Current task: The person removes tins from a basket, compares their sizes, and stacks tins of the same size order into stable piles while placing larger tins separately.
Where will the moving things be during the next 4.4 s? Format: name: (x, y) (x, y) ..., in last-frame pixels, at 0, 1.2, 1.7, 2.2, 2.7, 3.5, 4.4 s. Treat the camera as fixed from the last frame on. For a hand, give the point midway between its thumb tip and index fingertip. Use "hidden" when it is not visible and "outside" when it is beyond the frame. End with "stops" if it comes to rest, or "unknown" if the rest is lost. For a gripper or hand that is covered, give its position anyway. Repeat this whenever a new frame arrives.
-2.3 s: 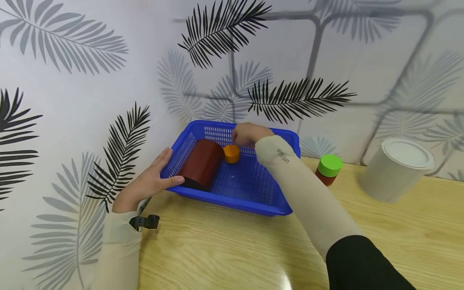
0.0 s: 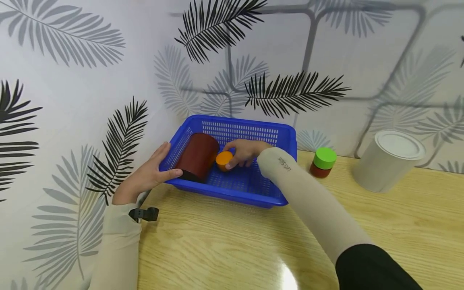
small orange tin: (225, 161) (219, 150) (265, 144) (313, 148) (334, 147) (330, 150) (331, 150)
right hand: (226, 161) (221, 150) (261, 144) (304, 146) (326, 143) (323, 146) (324, 156)

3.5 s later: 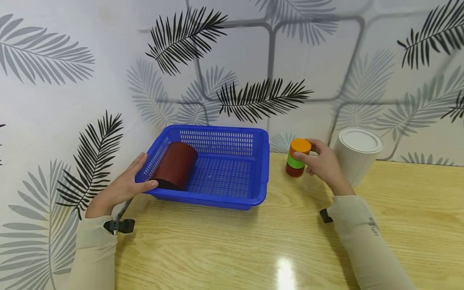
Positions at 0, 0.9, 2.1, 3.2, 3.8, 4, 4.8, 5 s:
large dark red tin: (175, 166) (175, 166) (175, 166) (175, 166) (177, 166) (177, 164) (182, 152) (184, 157)
right hand: (294, 146) (296, 155) (246, 120) (195, 155) (191, 154) (192, 152) (194, 134) (191, 138)

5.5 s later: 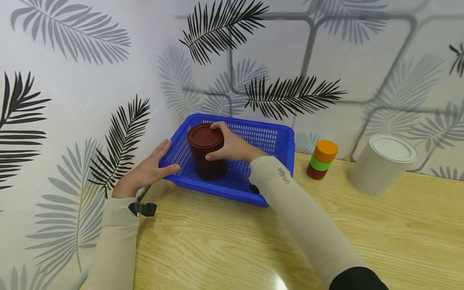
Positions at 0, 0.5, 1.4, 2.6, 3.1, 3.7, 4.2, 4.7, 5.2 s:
large dark red tin: (207, 151) (208, 139) (218, 141) (293, 165) (302, 176) (331, 194) (367, 223) (385, 224) (401, 214)
right hand: (212, 142) (217, 137) (223, 120) (298, 145) (313, 158) (340, 176) (376, 192) (392, 192) (404, 190)

